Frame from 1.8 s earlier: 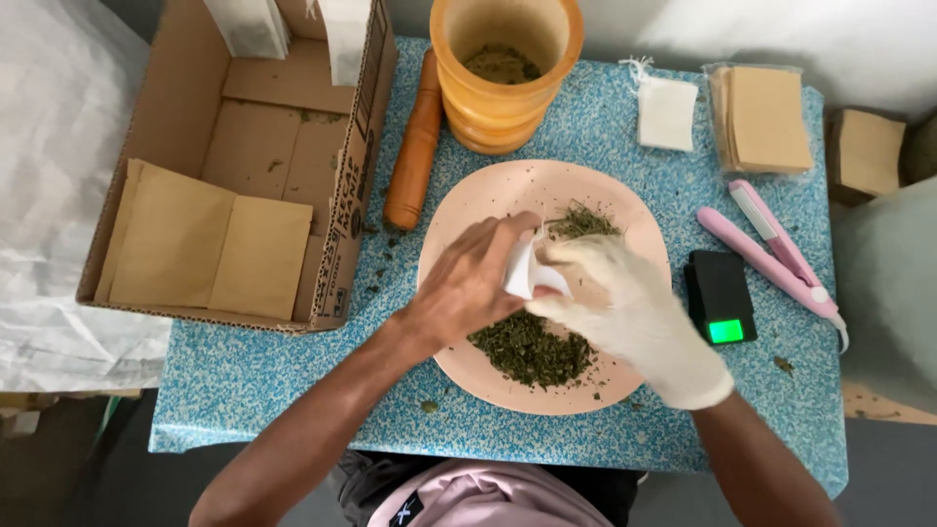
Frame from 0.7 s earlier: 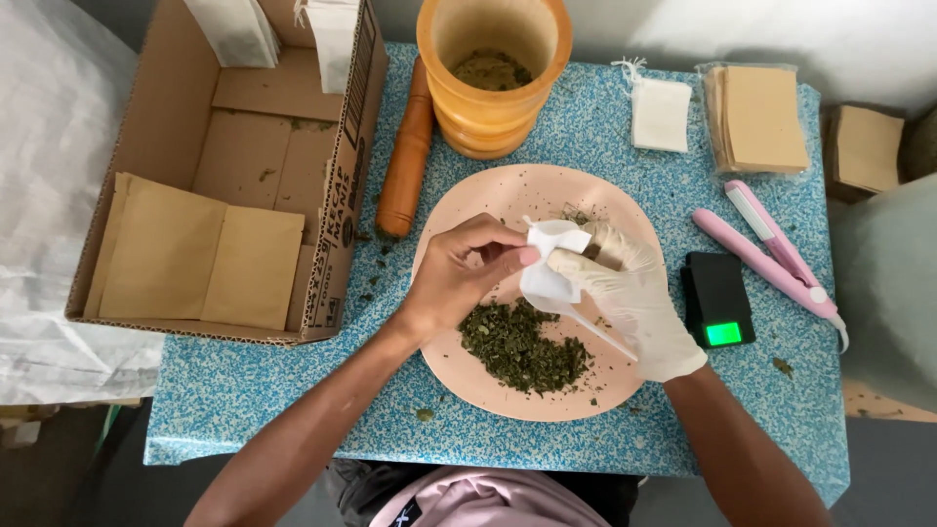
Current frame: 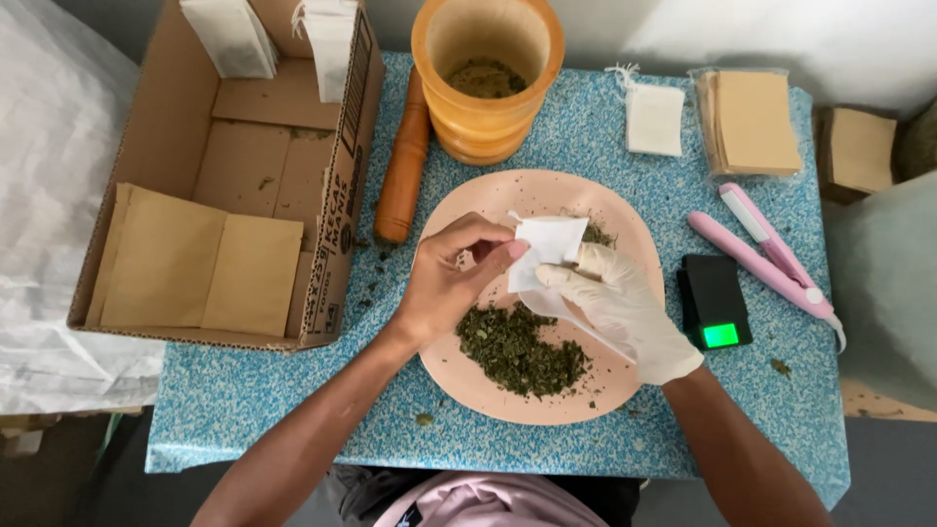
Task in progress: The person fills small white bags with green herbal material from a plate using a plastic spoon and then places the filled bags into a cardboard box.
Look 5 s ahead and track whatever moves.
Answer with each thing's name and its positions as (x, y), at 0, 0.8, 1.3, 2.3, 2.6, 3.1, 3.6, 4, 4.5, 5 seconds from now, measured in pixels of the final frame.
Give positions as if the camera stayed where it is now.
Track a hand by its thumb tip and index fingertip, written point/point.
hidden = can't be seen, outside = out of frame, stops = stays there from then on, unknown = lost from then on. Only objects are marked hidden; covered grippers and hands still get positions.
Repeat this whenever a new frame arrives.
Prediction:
small white drawstring tea bag: (546, 253) (538, 251) (524, 259) (531, 256) (531, 257) (526, 264) (549, 268) (541, 262) (538, 259) (533, 251)
left hand: (519, 251)/(524, 243) (519, 255)/(518, 253) (523, 263)/(528, 257) (520, 245)/(505, 250) (518, 247)/(519, 239) (522, 256)/(511, 243) (534, 274)/(528, 260) (526, 261)/(522, 254) (528, 269)/(521, 249) (523, 266)/(514, 265)
right hand: (533, 270)/(541, 254) (536, 270)/(541, 257) (540, 280)/(545, 255) (526, 288)/(537, 264) (525, 291)/(533, 266) (517, 306)/(519, 274) (512, 295)/(518, 256) (523, 281)/(526, 254) (514, 284)/(522, 257) (526, 277)/(533, 261)

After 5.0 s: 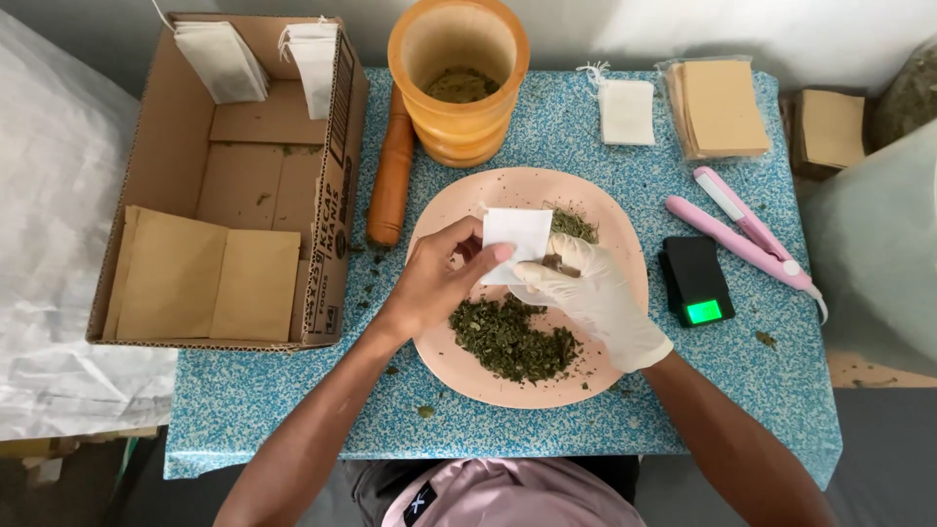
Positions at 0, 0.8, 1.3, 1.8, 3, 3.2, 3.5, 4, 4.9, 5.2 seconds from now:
small white drawstring tea bag: (515, 243) (513, 253) (510, 259) (510, 257) (522, 254) (528, 261) (530, 262) (531, 265) (700, 264) (699, 263)
left hand: (506, 257)/(499, 258) (505, 256)/(498, 252) (498, 247)/(493, 249) (497, 250)/(496, 251) (520, 281)/(514, 225) (518, 284)/(516, 228) (519, 288)/(516, 238) (520, 287)/(517, 234) (506, 262)/(511, 239) (505, 259)/(510, 238)
right hand: (511, 269)/(517, 253) (515, 271)/(518, 252) (514, 275)/(513, 254) (516, 274)/(514, 255) (540, 251)/(552, 239) (539, 249)/(549, 232) (535, 248)/(544, 234) (537, 256)/(551, 245) (741, 256)/(787, 231) (755, 258)/(775, 270)

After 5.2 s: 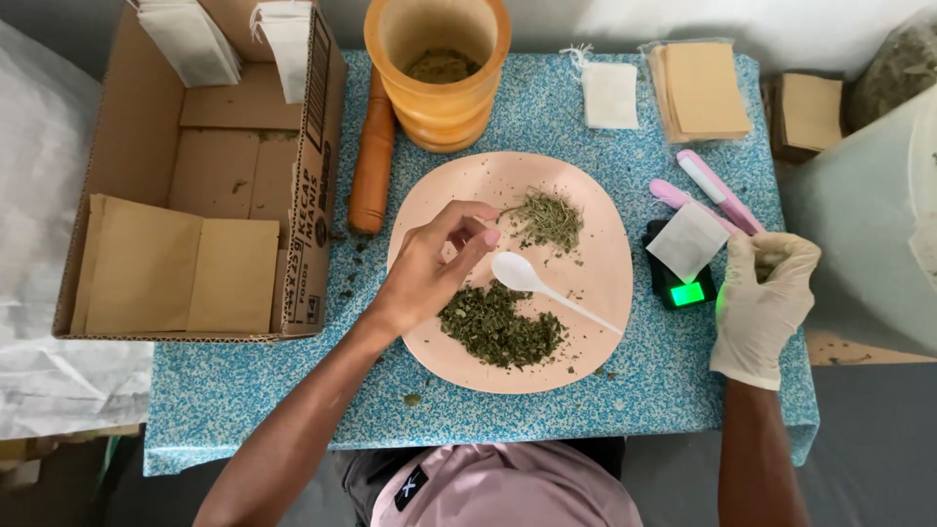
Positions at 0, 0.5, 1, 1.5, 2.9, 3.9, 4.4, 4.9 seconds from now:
small white drawstring tea bag: (687, 242) (687, 242) (692, 240) (652, 194) (235, 26) (297, 61) stops
left hand: (493, 238)/(498, 218) (489, 236)/(495, 218) (492, 238)/(498, 220) (498, 246)/(502, 224) (239, 48)/(214, 58) (313, 102)/(275, 63) (288, 61)/(241, 31) (495, 182)/(485, 169)
right hand: (740, 235)/(759, 246) (725, 238)/(751, 251) (731, 239)/(762, 240) (681, 217)/(686, 194) (235, 24)/(234, 14) (315, 58)/(299, 5) (288, 109)/(289, 86) (503, 188)/(510, 172)

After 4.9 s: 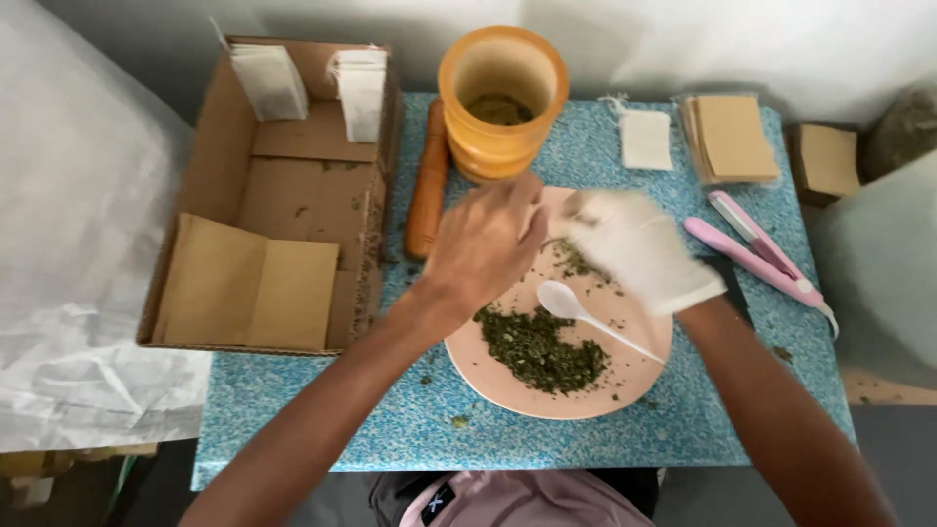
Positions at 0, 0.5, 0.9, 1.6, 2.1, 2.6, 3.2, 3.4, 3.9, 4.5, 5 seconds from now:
small white drawstring tea bag: (646, 141) (646, 141) (646, 141) (657, 167) (568, 237) (566, 267) (558, 281) (558, 279) (555, 280) (563, 295) (553, 292)
left hand: (547, 216)/(538, 204) (628, 174)/(631, 166) (601, 171)/(615, 153) (617, 190)/(599, 138) (539, 247)/(539, 238) (539, 264)/(542, 254) (571, 290)/(561, 285) (564, 286)/(559, 285) (558, 282)/(555, 283) (557, 278)/(556, 289) (541, 269)/(544, 274)
right hand: (551, 222)/(556, 208) (645, 175)/(647, 164) (638, 169)/(640, 168) (661, 174)/(666, 170) (595, 223)/(600, 216) (582, 274)/(587, 265) (544, 305)/(557, 286) (542, 301)/(551, 277) (558, 298)/(549, 271) (583, 283)/(563, 278) (560, 295)/(563, 289)

